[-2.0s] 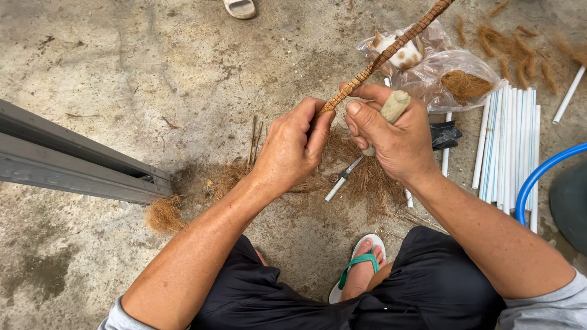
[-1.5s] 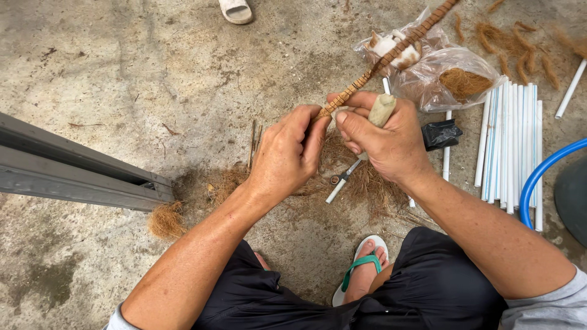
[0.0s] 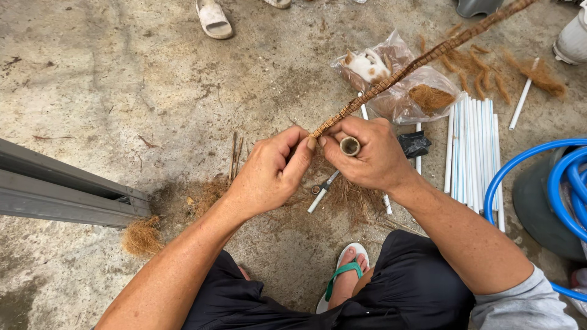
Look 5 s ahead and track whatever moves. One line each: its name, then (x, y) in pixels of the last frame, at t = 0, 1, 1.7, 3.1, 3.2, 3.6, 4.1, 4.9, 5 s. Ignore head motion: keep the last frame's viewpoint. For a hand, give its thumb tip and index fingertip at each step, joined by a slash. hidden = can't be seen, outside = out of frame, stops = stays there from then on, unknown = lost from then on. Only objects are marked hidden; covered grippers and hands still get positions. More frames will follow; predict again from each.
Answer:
thin stick wrapped in brown coconut fiber: (344, 114) (347, 113) (342, 112) (342, 112) (341, 113) (316, 98) stops
short beige tube spool of thread: (349, 147) (356, 137) (356, 133) (358, 137) (356, 139) (364, 130) (316, 187) stops
left hand: (312, 143)/(309, 152) (314, 145)/(304, 147) (312, 143)/(306, 138) (309, 145)/(322, 159) (314, 149)/(324, 158) (303, 130)/(307, 137) (294, 128)/(288, 121) (297, 125)/(290, 110) (297, 126)/(291, 115)
right hand: (322, 143)/(330, 143) (321, 136)/(353, 151) (323, 133)/(356, 148) (321, 138)/(320, 136) (319, 138)/(324, 138) (328, 129)/(321, 123) (291, 182)/(301, 170) (291, 188)/(308, 178) (292, 189)/(309, 178)

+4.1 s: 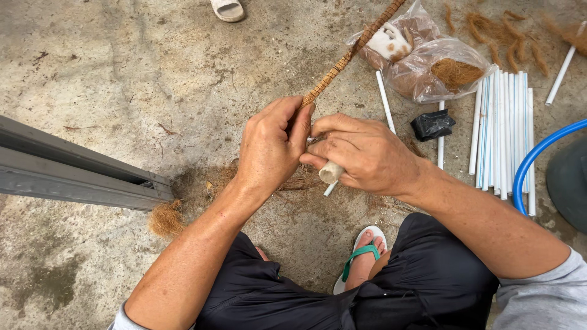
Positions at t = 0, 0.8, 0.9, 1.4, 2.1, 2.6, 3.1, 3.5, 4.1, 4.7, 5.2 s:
thin stick wrapped in brown coconut fiber: (330, 76) (330, 76) (332, 78) (346, 103) (349, 145) (314, 138) (303, 122) (295, 131) (283, 125) (293, 92) (289, 50)
short beige tube spool of thread: (333, 171) (331, 173) (331, 174) (332, 184) (364, 118) (348, 108) (336, 93) (321, 107) (300, 124) (318, 122) (358, 101)
left hand: (310, 109)/(304, 103) (313, 106)/(306, 90) (313, 107)/(307, 95) (320, 122)/(309, 118) (332, 151)/(327, 138) (303, 148)/(325, 133) (272, 108)/(280, 106) (266, 114)/(272, 110) (256, 113)/(265, 110) (274, 108)/(277, 107) (279, 84)/(288, 79)
right hand: (307, 166)/(317, 153) (307, 171)/(325, 161) (308, 172)/(326, 161) (333, 174)/(330, 167) (339, 124)/(358, 121) (326, 121)/(348, 119) (325, 109)/(322, 109) (312, 120)/(305, 114) (297, 136)/(297, 126) (311, 123)/(308, 123) (340, 113)/(342, 107)

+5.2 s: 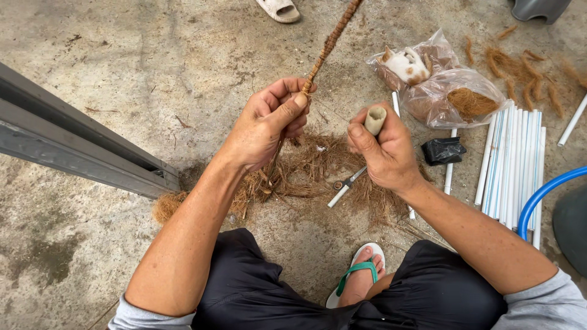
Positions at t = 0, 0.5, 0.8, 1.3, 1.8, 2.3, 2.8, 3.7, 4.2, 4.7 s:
thin stick wrapped in brown coconut fiber: (316, 67) (328, 77) (327, 79) (335, 86) (341, 100) (349, 124) (342, 161) (355, 166) (328, 142) (319, 145)
short beige tube spool of thread: (374, 122) (385, 128) (382, 130) (378, 145) (350, 184) (330, 201) (362, 183) (365, 138) (338, 139) (330, 143)
left hand: (303, 96)/(311, 93) (306, 99)/(318, 103) (316, 106)/(318, 106) (318, 116)/(321, 98) (320, 120)/(310, 114) (322, 136)/(309, 133) (321, 161)/(324, 158) (332, 166)/(345, 154) (309, 140)/(323, 130) (294, 136)/(299, 130)
right hand: (356, 131)/(359, 125) (360, 132)/(371, 137) (359, 135)/(368, 140) (352, 149)/(367, 156) (331, 182)/(351, 181) (333, 189)/(331, 185) (341, 174)/(357, 171) (349, 151)/(359, 155) (330, 145)/(323, 152) (319, 136)/(316, 140)

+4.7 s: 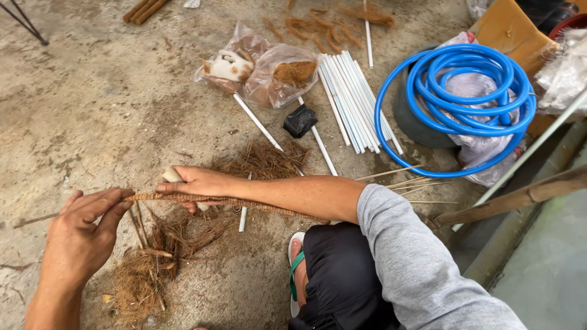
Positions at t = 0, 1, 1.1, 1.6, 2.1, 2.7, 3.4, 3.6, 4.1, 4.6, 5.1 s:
thin stick wrapped in brown coconut fiber: (165, 197) (66, 158) (55, 156) outside (51, 193) (78, 222) (122, 204) (133, 197) (145, 193) (155, 189) (166, 188)
short beige tube spool of thread: (182, 185) hidden hidden (93, 186) (188, 179) (169, 213) (179, 200) (185, 200) (192, 200) (199, 192) (199, 195)
left hand: (129, 207)/(131, 198) (80, 177)/(84, 170) (65, 170)/(73, 163) outside (77, 208)/(75, 191) (102, 249)/(111, 229) (102, 244)/(107, 232) (125, 237)/(126, 228) (132, 228)/(146, 236) (138, 227)/(151, 239) (151, 228)/(157, 237)
right hand: (162, 188)/(167, 190) (112, 232)/(114, 208) (99, 230)/(105, 202) (66, 207)/(95, 205) (142, 188)/(162, 194) (129, 235)/(131, 235) (149, 228)/(148, 216) (159, 222)/(158, 209) (158, 217)/(159, 210) (178, 202)/(175, 206) (172, 213)/(174, 205)

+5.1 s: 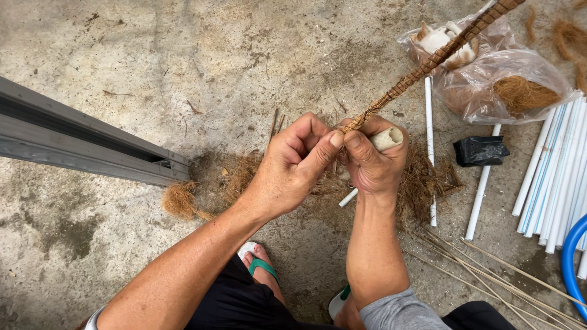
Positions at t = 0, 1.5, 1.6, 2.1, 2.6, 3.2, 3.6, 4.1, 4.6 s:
thin stick wrapped in brown coconut fiber: (369, 113) (366, 103) (363, 101) (297, 69) (264, 78) (293, 104) (292, 145) (301, 164) (285, 126)
short beige tube spool of thread: (385, 139) (376, 135) (376, 135) (352, 141) (300, 139) (295, 198) (317, 187) (333, 114) (301, 134)
left hand: (337, 139)/(331, 149) (331, 139)/(337, 110) (328, 135)/(333, 108) (285, 95)/(282, 81) (249, 105)/(253, 95) (267, 125)/(267, 121) (274, 145)/(281, 143) (275, 141)/(287, 148) (249, 130)/(253, 135)
right hand: (353, 138)/(356, 131) (348, 124)/(350, 136) (349, 123)/(343, 135) (320, 133)/(324, 138) (273, 145)/(301, 142) (296, 187)/(296, 184) (301, 166)/(319, 171) (315, 122)/(334, 127) (286, 142)/(297, 151)

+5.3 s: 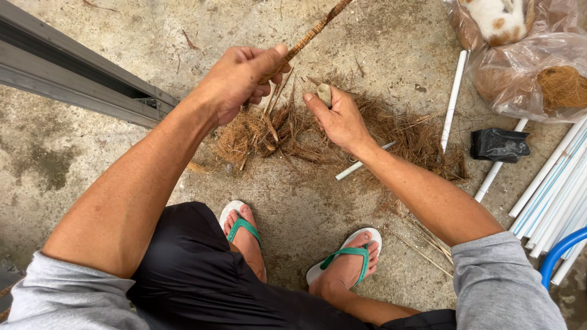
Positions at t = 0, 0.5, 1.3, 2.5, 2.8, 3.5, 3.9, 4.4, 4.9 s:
thin stick wrapped in brown coconut fiber: (303, 42) (302, 42) (321, 63) (339, 130) (337, 133) (315, 81) (310, 54) (317, 60) (327, 82)
short beige tube spool of thread: (324, 96) (321, 109) (297, 152) (363, 79) (347, 95) (329, 96) (333, 95) (321, 125) (311, 152)
left hand: (282, 54)/(283, 78) (286, 67)/(284, 76) (289, 77)/(287, 76) (313, 122)/(332, 113) (310, 129)/(331, 119) (281, 81)/(288, 78) (291, 75)/(295, 80) (292, 81)/(290, 73) (296, 82)/(292, 88)
right hand: (307, 97)/(315, 112) (306, 112)/(319, 122) (294, 149)/(299, 144) (340, 92)/(361, 96) (331, 107)/(347, 113) (313, 101)/(321, 112) (316, 100)/(324, 110) (307, 128)/(319, 128) (311, 139)/(316, 136)

